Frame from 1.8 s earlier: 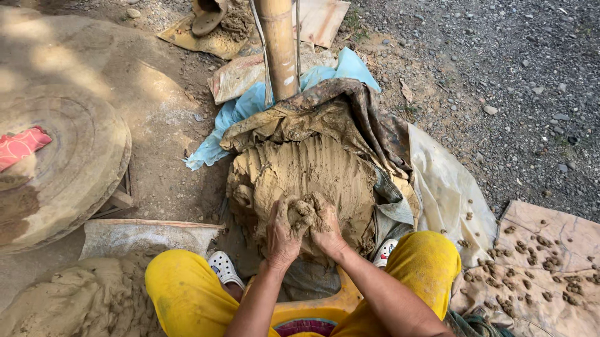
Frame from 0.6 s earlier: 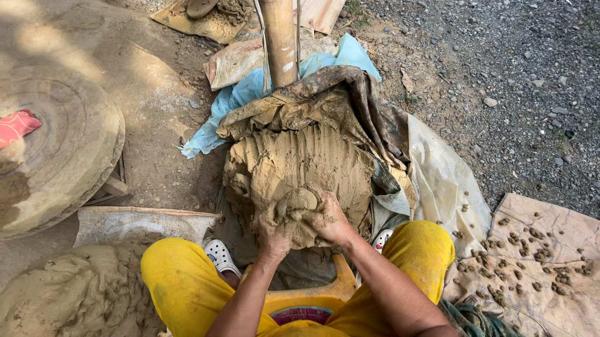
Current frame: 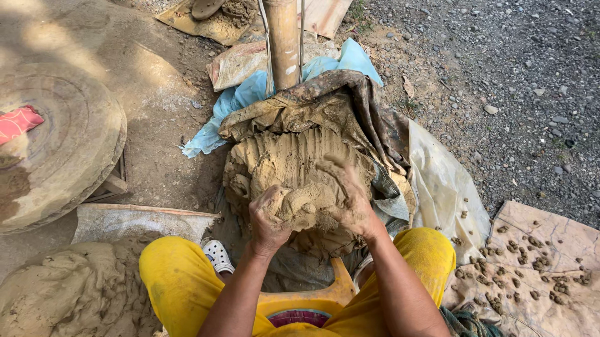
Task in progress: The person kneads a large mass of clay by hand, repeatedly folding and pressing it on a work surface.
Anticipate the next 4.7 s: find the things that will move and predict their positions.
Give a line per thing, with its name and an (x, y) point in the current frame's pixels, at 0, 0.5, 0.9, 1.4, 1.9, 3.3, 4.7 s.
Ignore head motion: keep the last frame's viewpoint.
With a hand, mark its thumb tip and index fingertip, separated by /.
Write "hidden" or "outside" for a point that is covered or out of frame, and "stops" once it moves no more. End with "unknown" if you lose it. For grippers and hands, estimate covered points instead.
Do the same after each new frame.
lump of wet brown clay: (302, 206) (290, 196) (301, 202) (304, 218) (308, 206) (278, 203) (269, 203)
left hand: (302, 212)/(286, 192) (258, 190)/(258, 178) (271, 191)/(286, 180) (265, 193)/(271, 184) (314, 217)/(286, 176) (277, 201)/(269, 187) (258, 196)/(248, 181)
right hand: (315, 210)/(328, 162) (314, 222)/(323, 165) (318, 204)/(316, 182) (318, 205)/(314, 194) (317, 200)/(316, 186) (297, 215)/(296, 194) (341, 230)/(342, 229)

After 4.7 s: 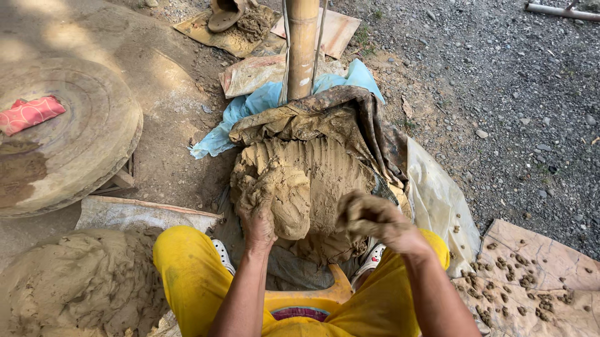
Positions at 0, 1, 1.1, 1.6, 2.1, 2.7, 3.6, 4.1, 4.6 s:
lump of wet brown clay: (281, 199) (313, 194) (321, 197) (304, 210) (306, 204) (307, 212) (312, 205) (300, 212) (316, 202)
left hand: (272, 192)/(263, 178) (297, 196)/(295, 180) (295, 204)/(308, 185) (301, 204)/(296, 190) (271, 196)/(272, 182) (301, 208)/(300, 200) (275, 208)/(280, 178) (283, 190)/(287, 191) (285, 204)/(287, 196)
right hand: (352, 225)/(354, 224) (331, 214)/(343, 186) (333, 209)/(341, 187) (321, 223)/(322, 180) (316, 209)/(329, 176) (313, 215)/(316, 189) (329, 208)/(326, 196) (332, 221)/(338, 169) (322, 201)/(330, 179)

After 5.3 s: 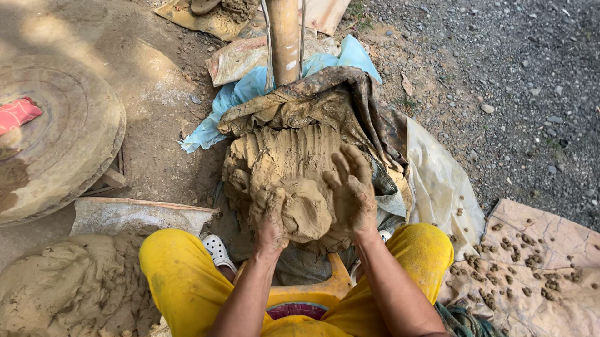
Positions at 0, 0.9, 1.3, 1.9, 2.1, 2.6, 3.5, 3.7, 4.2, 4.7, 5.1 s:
lump of wet brown clay: (298, 210) (258, 199) (259, 203) (258, 203) (259, 202) (258, 208) (316, 205) (318, 217) (300, 218) (311, 213) (314, 226)
left hand: (281, 197)/(281, 182) (236, 204)/(246, 186) (236, 205)/(239, 189) (243, 205)/(235, 192) (248, 205)/(235, 192) (229, 207)/(238, 190) (278, 206)/(283, 195) (281, 218)/(291, 184) (286, 208)/(282, 192) (279, 208)/(292, 195) (294, 223)/(298, 200)
right hand: (349, 183)/(351, 151) (280, 243)/(278, 224) (287, 238)/(280, 223) (280, 241)/(276, 223) (284, 230)/(284, 215) (398, 215)/(399, 210) (335, 217)/(336, 198) (340, 217)/(335, 201) (318, 227)/(337, 161) (326, 230)/(332, 196) (330, 215)/(328, 204)

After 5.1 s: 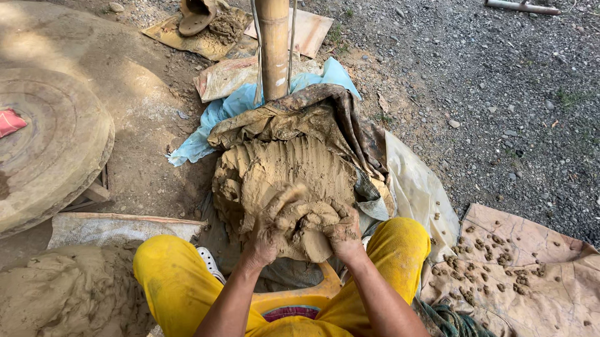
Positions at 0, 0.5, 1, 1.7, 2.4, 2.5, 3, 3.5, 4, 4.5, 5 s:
lump of wet brown clay: (307, 225) (318, 213) (306, 215) (296, 213) (324, 206) (312, 217) (291, 211) (312, 208) (311, 223) (292, 208) (320, 212)
left hand: (288, 223)/(291, 201) (259, 214)/(273, 172) (286, 206)/(290, 196) (283, 203)/(283, 190) (261, 214)/(272, 176) (256, 211)/(269, 178) (271, 190)/(274, 192) (254, 223)/(277, 184) (303, 222)/(290, 197) (272, 198)/(265, 184) (270, 215)/(267, 177)
right hand: (323, 213)/(320, 204) (334, 202)/(332, 195) (330, 206)/(330, 193) (321, 206)/(327, 162) (340, 197)/(336, 192) (336, 199)/(332, 190) (322, 229)/(336, 161) (332, 209)/(335, 195) (320, 218)/(318, 200) (300, 247)/(330, 183) (333, 203)/(333, 194)

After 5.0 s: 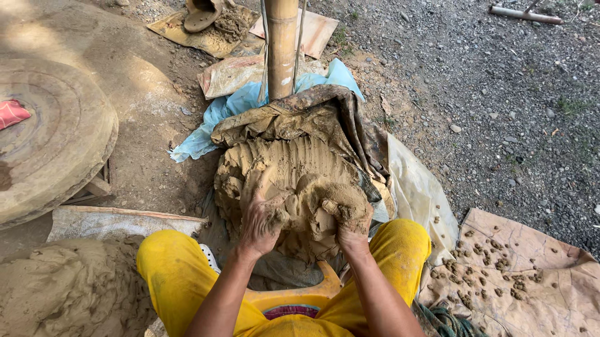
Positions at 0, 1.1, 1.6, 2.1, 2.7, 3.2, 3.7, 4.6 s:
lump of wet brown clay: (323, 211) (224, 178) (28, 255) (76, 272) stops
lump of wet brown clay: hidden hidden hidden hidden (278, 164) (280, 179) (281, 224) (304, 207)
left hand: (277, 212)/(275, 173) (216, 179)/(199, 157) (82, 260)/(47, 250) unknown
right hand: (338, 202)/(338, 193) (329, 213)/(328, 185) (348, 168)/(353, 149) (339, 159)/(338, 147) (277, 147)/(275, 144) (283, 159)/(284, 155) (275, 206)/(288, 205) (314, 193)/(310, 190)

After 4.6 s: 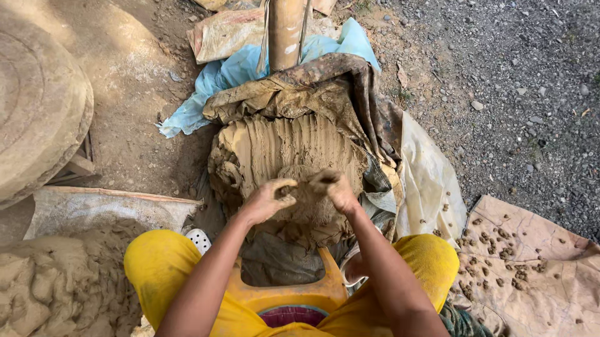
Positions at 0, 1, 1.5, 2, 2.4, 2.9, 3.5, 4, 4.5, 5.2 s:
lump of wet brown clay: (302, 208) (292, 186) (285, 188) (295, 188) (296, 197) (293, 186) (295, 194) (277, 177) (302, 181) (286, 184)
left hand: (295, 211)/(289, 194) (270, 179)/(270, 154) (270, 177)/(263, 162) (251, 176)/(256, 157) (280, 193)/(284, 177) (270, 177)/(266, 172) (284, 198)/(268, 162) (261, 172)/(255, 157) (265, 182)/(252, 152) (262, 165)/(269, 158)
right hand: (314, 190)/(309, 186) (323, 191)/(308, 168) (304, 190)/(306, 161) (323, 171)/(320, 159) (326, 169)/(318, 154) (318, 181)/(317, 180) (306, 193)/(305, 184) (310, 184)/(306, 160) (321, 178)/(322, 163) (336, 173)/(338, 125)

